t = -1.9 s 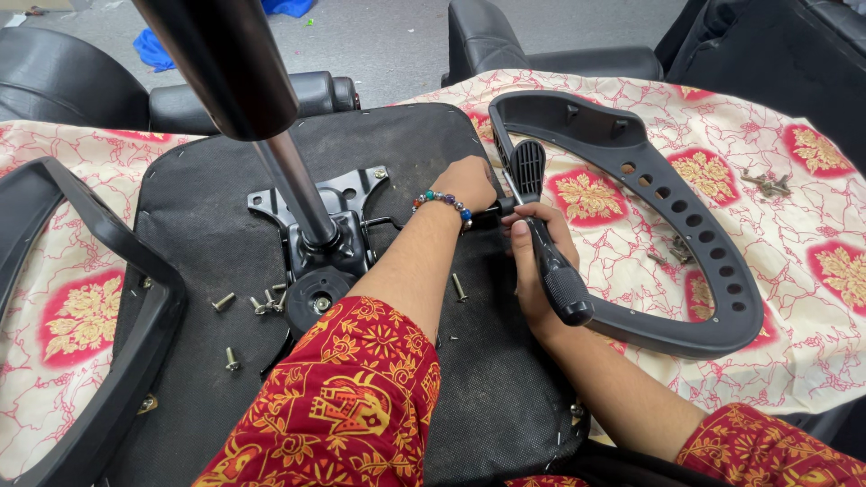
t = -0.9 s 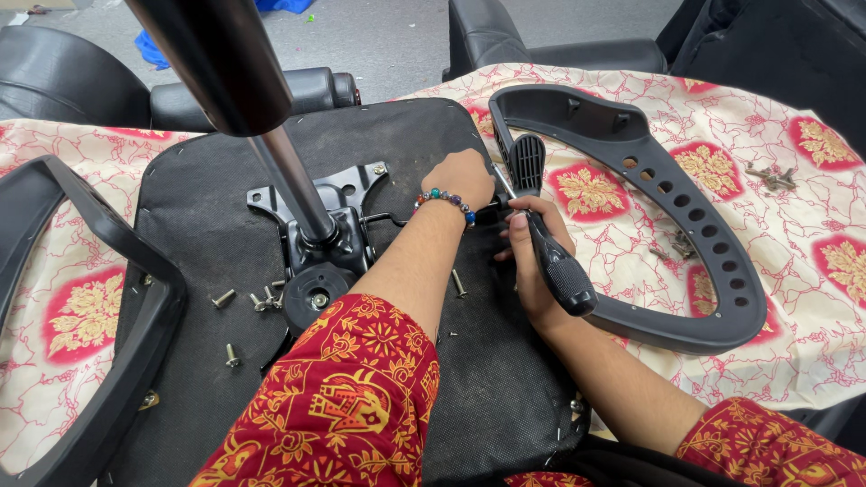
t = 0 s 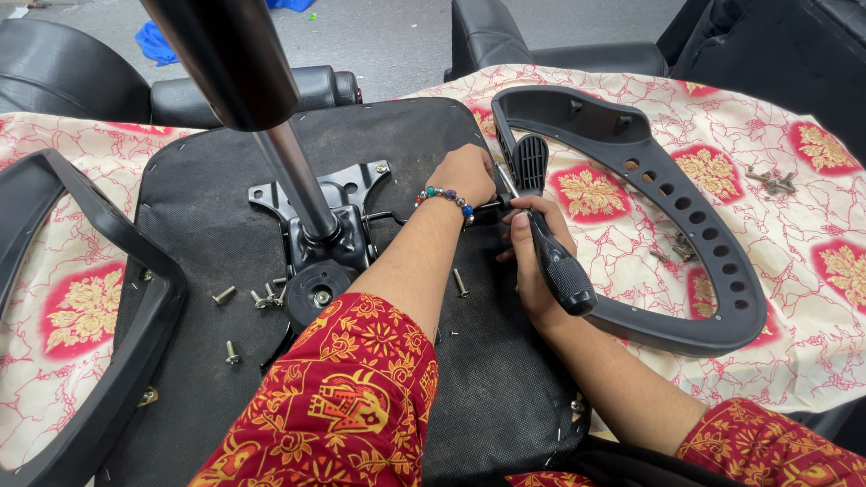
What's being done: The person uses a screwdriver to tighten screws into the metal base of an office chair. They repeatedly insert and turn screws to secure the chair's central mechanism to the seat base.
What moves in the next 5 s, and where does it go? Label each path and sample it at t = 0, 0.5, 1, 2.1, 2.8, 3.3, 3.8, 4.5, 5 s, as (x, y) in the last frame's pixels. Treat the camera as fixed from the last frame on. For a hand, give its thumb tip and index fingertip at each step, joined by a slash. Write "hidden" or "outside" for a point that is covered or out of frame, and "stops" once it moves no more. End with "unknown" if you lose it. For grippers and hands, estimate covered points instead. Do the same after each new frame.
black-handled screwdriver: (552, 254) (552, 254) (550, 238) (566, 132) (536, 122) (563, 140) (564, 136) (524, 110) (535, 92)
left hand: (491, 193)/(490, 180) (492, 186)/(492, 177) (495, 186)/(484, 176) (486, 181)/(482, 189) (485, 178)/(483, 189) (484, 176)/(483, 186) (483, 178)/(483, 187) (488, 165)/(487, 184) (487, 147)/(484, 180)
right hand: (519, 217)/(511, 202) (518, 216)/(511, 201) (510, 209)/(513, 188) (520, 139)/(536, 135) (496, 137)/(511, 138) (512, 143)/(515, 150) (516, 141)/(518, 146) (481, 134)/(515, 107) (513, 127)/(514, 122)

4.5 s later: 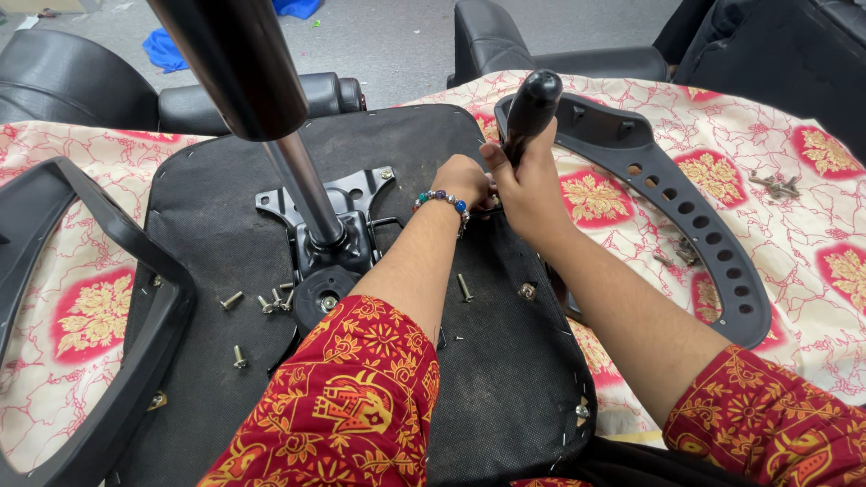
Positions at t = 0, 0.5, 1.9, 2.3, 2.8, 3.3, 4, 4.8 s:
black-handled screwdriver: (528, 119) (538, 102) (505, 97) (510, 99) (509, 96) (504, 98) (506, 99) (510, 87)
left hand: (491, 172)/(490, 191) (491, 155)/(488, 187) (490, 140)/(485, 190) (486, 141)/(486, 186) (486, 144)/(482, 188) (485, 144)/(484, 191) (485, 151)/(482, 191) (470, 170)/(483, 184)
right hand: (484, 143)/(519, 116) (516, 136)/(518, 131) (504, 132)/(493, 128) (502, 136)/(483, 123) (515, 127)/(489, 133) (506, 130)/(482, 137) (512, 129)/(480, 127) (501, 125)/(484, 128)

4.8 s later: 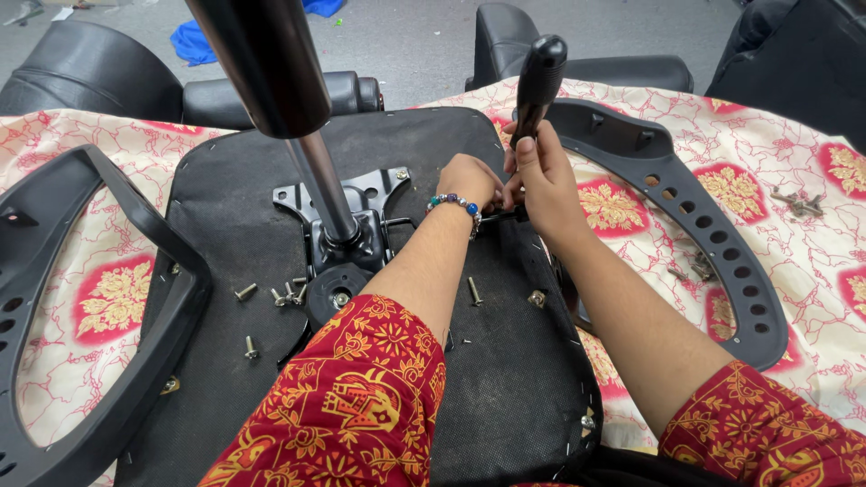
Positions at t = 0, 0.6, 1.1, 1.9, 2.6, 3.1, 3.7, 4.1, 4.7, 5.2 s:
black-handled screwdriver: (534, 95) (520, 103) (536, 113) (551, 270) (537, 267) stops
left hand: (489, 175)/(501, 189) (508, 191)/(503, 198) (506, 187)/(504, 197) (508, 195)/(507, 181) (510, 195)/(504, 181) (504, 197)/(506, 189) (521, 189)/(499, 186) (510, 206)/(512, 199) (513, 198)/(514, 194) (521, 195)/(503, 183)
right hand: (524, 133)/(506, 134) (506, 145)/(497, 137) (516, 155)/(521, 142) (517, 237)/(528, 210) (508, 236)/(526, 213) stops

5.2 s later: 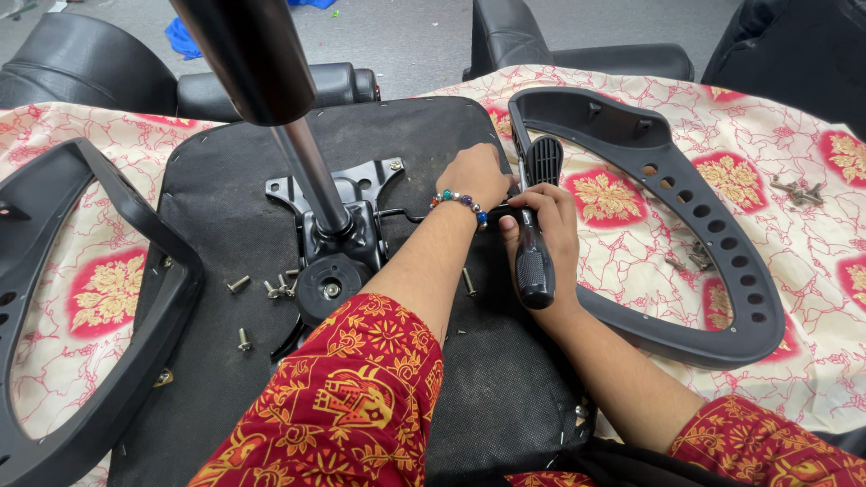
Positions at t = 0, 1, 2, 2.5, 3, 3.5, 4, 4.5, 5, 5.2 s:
black-handled screwdriver: (532, 248) (533, 249) (540, 251) (541, 250) (541, 247) (537, 246) (539, 246) (554, 226) (536, 253) (528, 256)
left hand: (514, 181)/(495, 169) (503, 182)/(507, 178) (509, 190)/(496, 174) (498, 173)/(496, 173) (516, 178)/(495, 174) (499, 181)/(505, 178) (502, 175)/(494, 172) (515, 189)/(505, 186) (500, 182)/(497, 174) (496, 179)/(494, 176)
right hand: (502, 217)/(516, 203) (504, 217)/(518, 203) (510, 218)/(528, 199) (510, 215)/(525, 201) (509, 214)/(525, 199) (509, 214)/(523, 200) (510, 214)/(524, 202) (518, 199)/(536, 184) (506, 221)/(522, 205) (499, 221)/(516, 205)

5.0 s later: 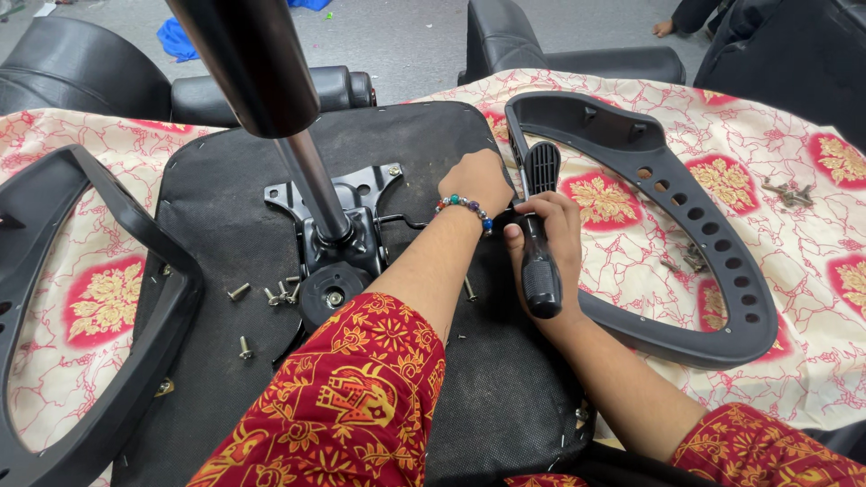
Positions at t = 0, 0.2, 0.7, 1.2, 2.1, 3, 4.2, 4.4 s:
left hand: (499, 186)/(496, 177) (495, 183)/(493, 180) (514, 174)/(490, 169) (509, 191)/(493, 175) (515, 175)/(503, 178) (501, 184)/(501, 180) stops

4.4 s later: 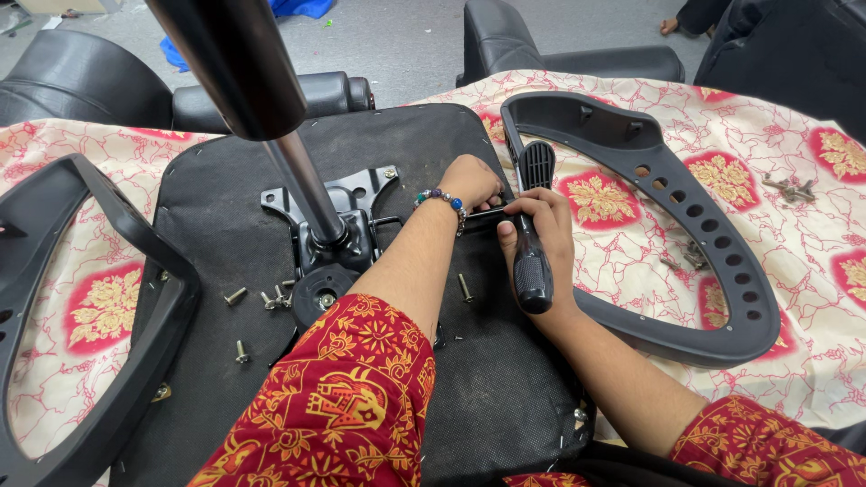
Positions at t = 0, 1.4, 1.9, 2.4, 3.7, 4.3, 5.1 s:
black-handled screwdriver: (529, 254) (530, 253) (531, 254) (533, 254) (556, 159) (570, 124) (535, 97)
right hand: (498, 221)/(512, 210) (500, 221)/(515, 209) (501, 222)/(513, 210) (501, 221)/(515, 210) (498, 172)/(542, 158) (518, 136)/(547, 132) (490, 132)/(519, 120)

